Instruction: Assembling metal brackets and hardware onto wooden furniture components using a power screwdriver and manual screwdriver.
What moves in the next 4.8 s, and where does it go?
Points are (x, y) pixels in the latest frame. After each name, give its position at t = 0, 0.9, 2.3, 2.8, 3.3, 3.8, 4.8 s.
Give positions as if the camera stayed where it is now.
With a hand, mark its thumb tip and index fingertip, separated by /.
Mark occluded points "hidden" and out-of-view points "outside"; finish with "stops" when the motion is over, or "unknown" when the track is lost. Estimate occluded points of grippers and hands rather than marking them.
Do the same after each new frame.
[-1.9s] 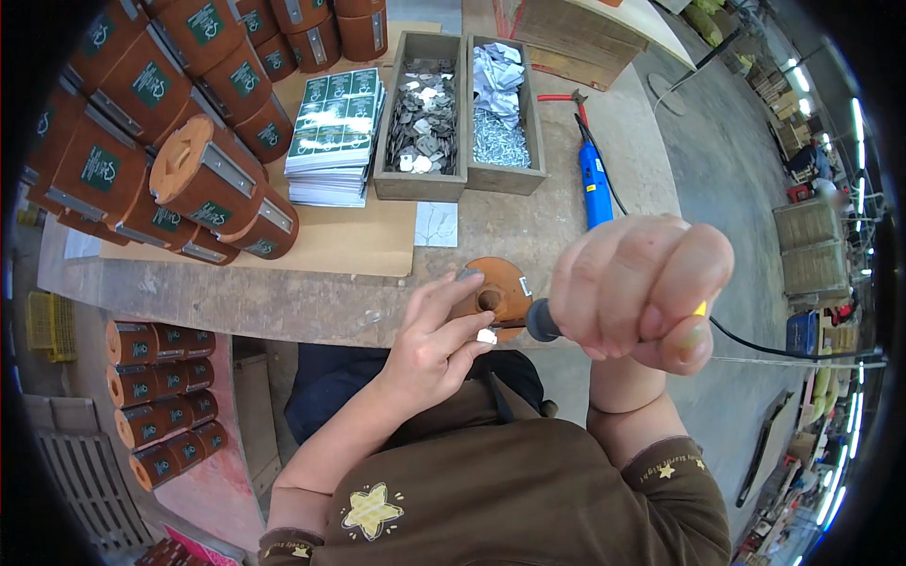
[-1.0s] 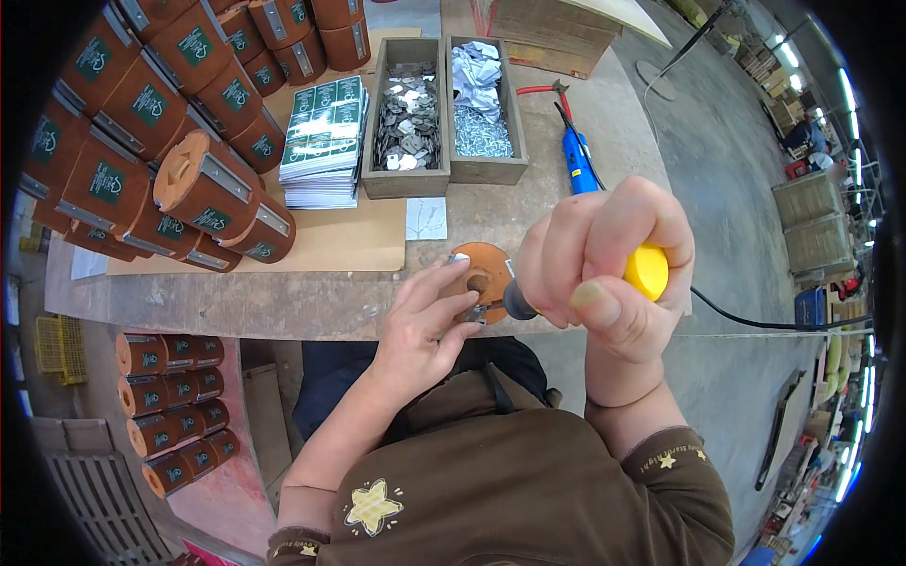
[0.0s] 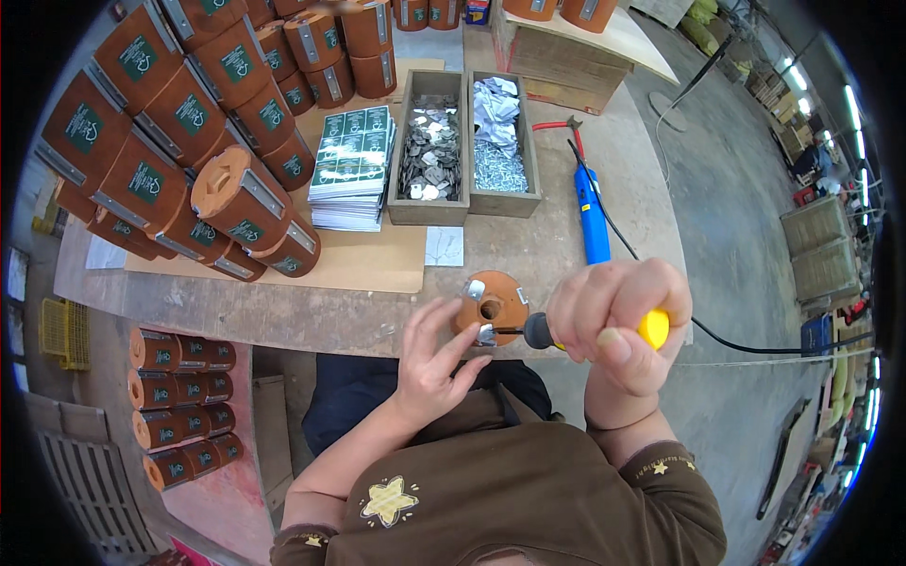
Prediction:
brown wooden cylinder with metal brackets: (491, 307) (489, 310) (490, 313) (489, 309) (489, 308) (485, 311) (434, 293)
yellow and black manual screwdriver: (580, 330) (537, 31) (461, 73) (473, 67) stops
blue electric screwdriver: (592, 219) (592, 219) (592, 219) (592, 219) (592, 219) (660, 233) (682, 284)
left hand: (477, 358)/(471, 326) (478, 343)/(474, 329) (482, 344)/(473, 327) (480, 337)/(475, 327) (475, 337)/(464, 323) (453, 316)/(447, 299) (432, 319)/(404, 255)
right hand: (593, 334)/(621, 326) outside/(531, 14) (471, 98)/(480, 85) (561, 153)/(564, 144) (581, 252)/(605, 229) (574, 246)/(590, 230) (607, 231)/(579, 223)

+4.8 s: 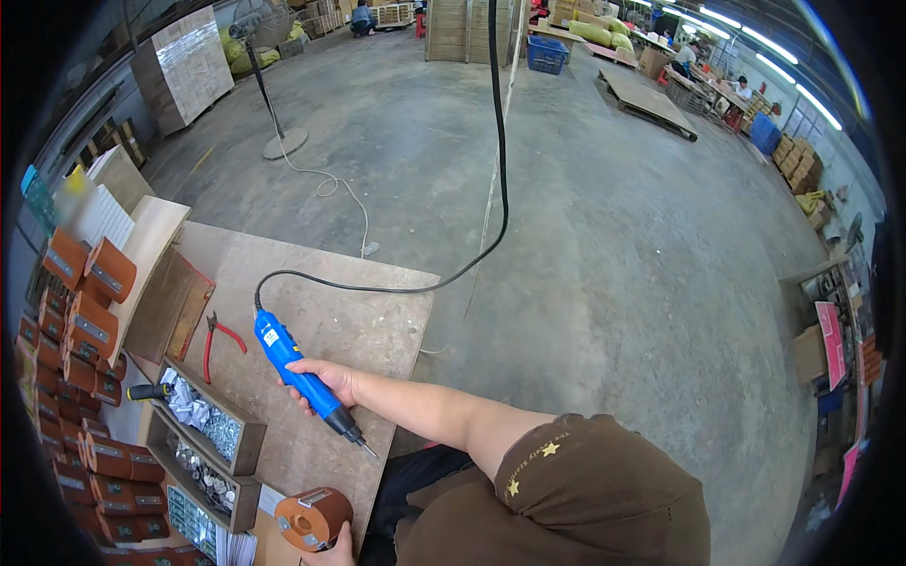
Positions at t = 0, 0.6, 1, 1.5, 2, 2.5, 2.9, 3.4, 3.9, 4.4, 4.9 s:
brown wooden cylinder with metal brackets: (314, 518) (320, 514) (311, 526) (310, 529) (303, 528) stops
blue electric screwdriver: (302, 374) (280, 409) (279, 414) (280, 430) (272, 428) (261, 422) (255, 412) (283, 384) (290, 387) (252, 428) hidden
left hand: (339, 524)/(281, 524) (360, 504)/(299, 517) (350, 517)/(293, 524) (350, 517)/(291, 529) (343, 520)/(285, 528) (345, 539)/(286, 524) (212, 467)/(205, 452) (237, 440)/(232, 435) (219, 432)/(216, 427) (367, 561)/(369, 554) (380, 552)/(389, 545)
right hand: (289, 360)/(280, 380) (308, 350)/(295, 366) (300, 340)/(288, 360) (297, 346)/(287, 364) (300, 347)/(289, 364) (303, 349)/(290, 370) (301, 348)/(285, 367) (296, 365)/(284, 379) (294, 361)/(282, 374) (287, 381)/(261, 379) (306, 437)/(242, 423)

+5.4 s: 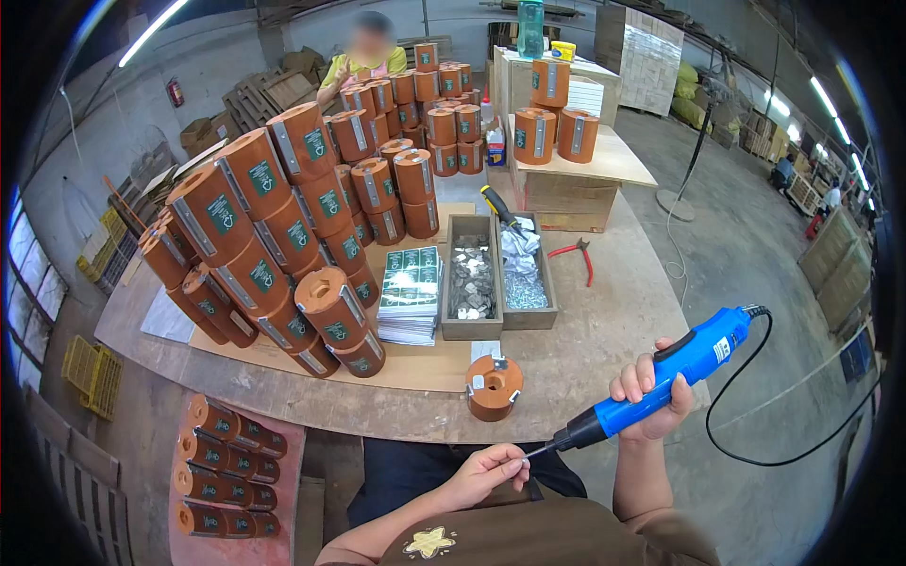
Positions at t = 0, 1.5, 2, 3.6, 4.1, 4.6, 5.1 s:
blue electric screwdriver: (665, 375) (669, 390) (671, 396) (643, 379) (652, 378) (666, 375) (684, 379)
small silver screw: hidden hidden hidden (500, 452) (520, 445) (526, 437) (541, 429)
left hand: (516, 463)/(526, 466) (508, 457)/(516, 466) (513, 457)/(522, 467) (482, 420)/(526, 441) (517, 448)/(521, 454) (511, 429)/(469, 387) (504, 415)/(473, 376)
right hand: (683, 378)/(664, 336) (679, 416)/(665, 356) (676, 430)/(667, 369) (664, 369)/(649, 327) (671, 370)/(659, 328) (695, 363)/(680, 325) (712, 368)/(702, 329)

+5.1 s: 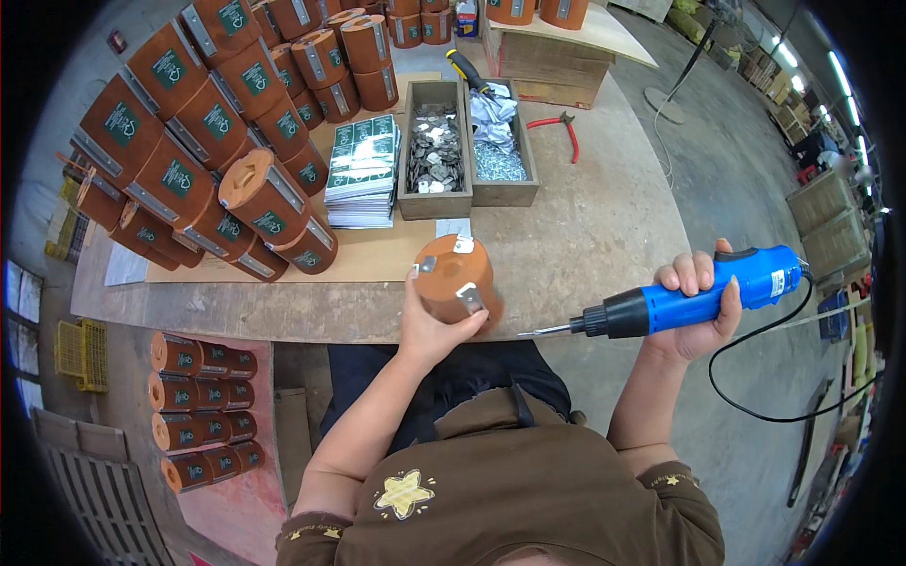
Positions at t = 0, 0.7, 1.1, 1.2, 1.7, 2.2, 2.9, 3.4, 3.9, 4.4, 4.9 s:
brown wooden cylinder with metal brackets: (457, 283) (403, 225) (435, 247) (453, 269) (461, 279) (462, 279) stops
blue electric screwdriver: (701, 291) (718, 303) (716, 302) (715, 301) (711, 289) (707, 277) (709, 284) (716, 296) (714, 299) (701, 312) (685, 283)
small silver screw: (524, 334) (548, 331) (544, 334) (546, 333) (546, 326) (545, 320) (549, 327) (563, 330) (547, 338) (523, 357) (487, 327)
left hand: (478, 312)/(439, 264) (324, 208)/(415, 196) (409, 269)/(434, 219) (467, 316)/(440, 237) (459, 325)/(444, 249) (427, 159)/(429, 152) (430, 163)/(430, 158) (429, 155)/(434, 151) (452, 185)/(454, 177) (462, 297)/(460, 287) (468, 313)/(462, 292)
right hand: (735, 286)/(726, 235) (756, 302)/(751, 249) stops

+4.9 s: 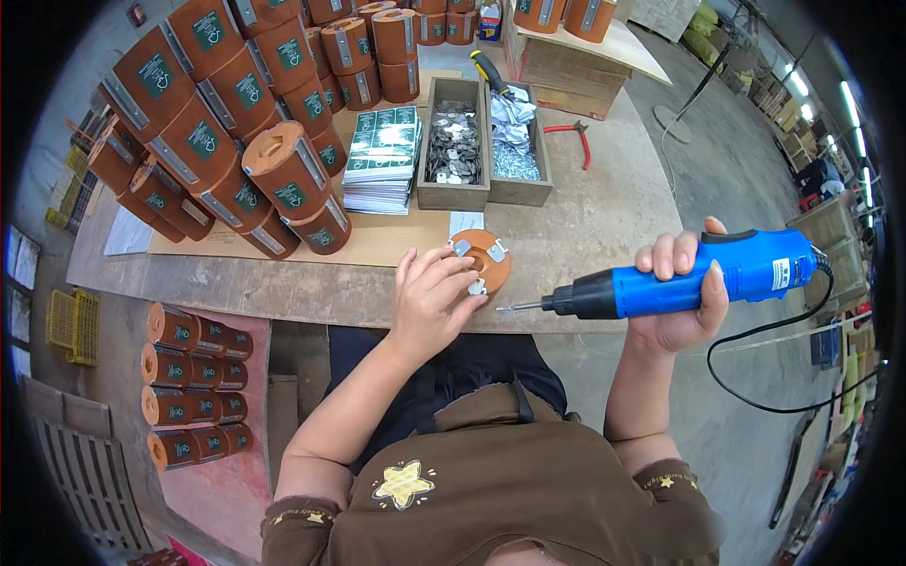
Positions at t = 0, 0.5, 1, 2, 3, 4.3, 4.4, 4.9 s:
blue electric screwdriver: (691, 276) (658, 220) (644, 205) (653, 197) (669, 216) (687, 261) (688, 270) (694, 312)
small silver screw: (503, 308) (481, 279) hidden hidden hidden hidden hidden hidden
right hand: (718, 275)/(714, 212) (624, 220)/(641, 157) (587, 215)/(603, 147) (617, 197)/(630, 127) (643, 214)/(654, 152) (710, 267)/(713, 180) (710, 285)/(717, 187) (709, 370)/(748, 250)

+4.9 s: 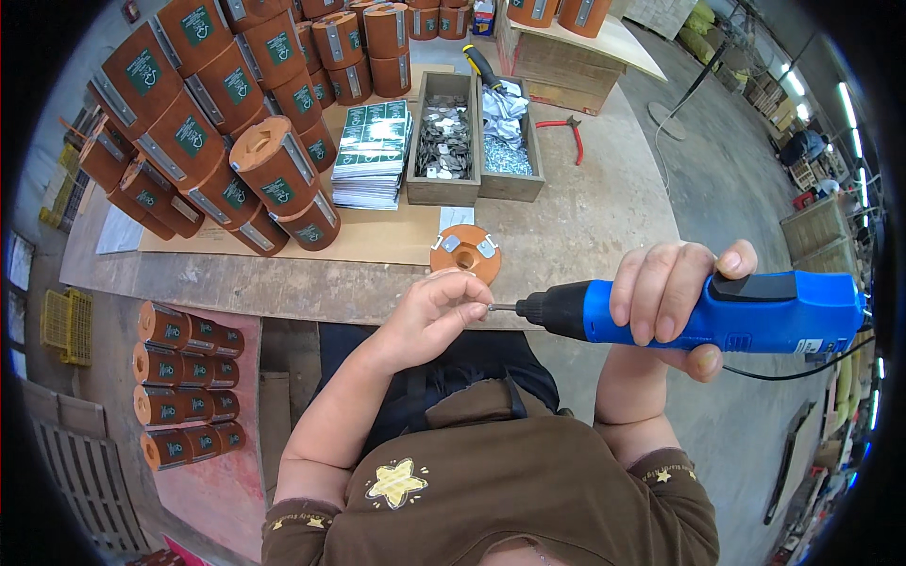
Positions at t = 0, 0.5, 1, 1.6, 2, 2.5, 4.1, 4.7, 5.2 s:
blue electric screwdriver: (689, 311) (686, 269) (694, 267) (694, 270) (693, 271) (688, 268) (646, 218) (629, 187) (605, 159)
small silver screw: hidden hidden (496, 287) (496, 285) (497, 284) (496, 284) (459, 275) hidden hidden
left hand: (482, 309)/(484, 306) (480, 300)/(481, 298) (463, 304)/(461, 276) (445, 270)/(450, 258) (477, 270)/(467, 273) (466, 281)/(461, 262) (463, 297)/(466, 273) stops
right hand: (703, 371)/(745, 249) (711, 268)/(712, 189) (737, 261)/(731, 198) unknown

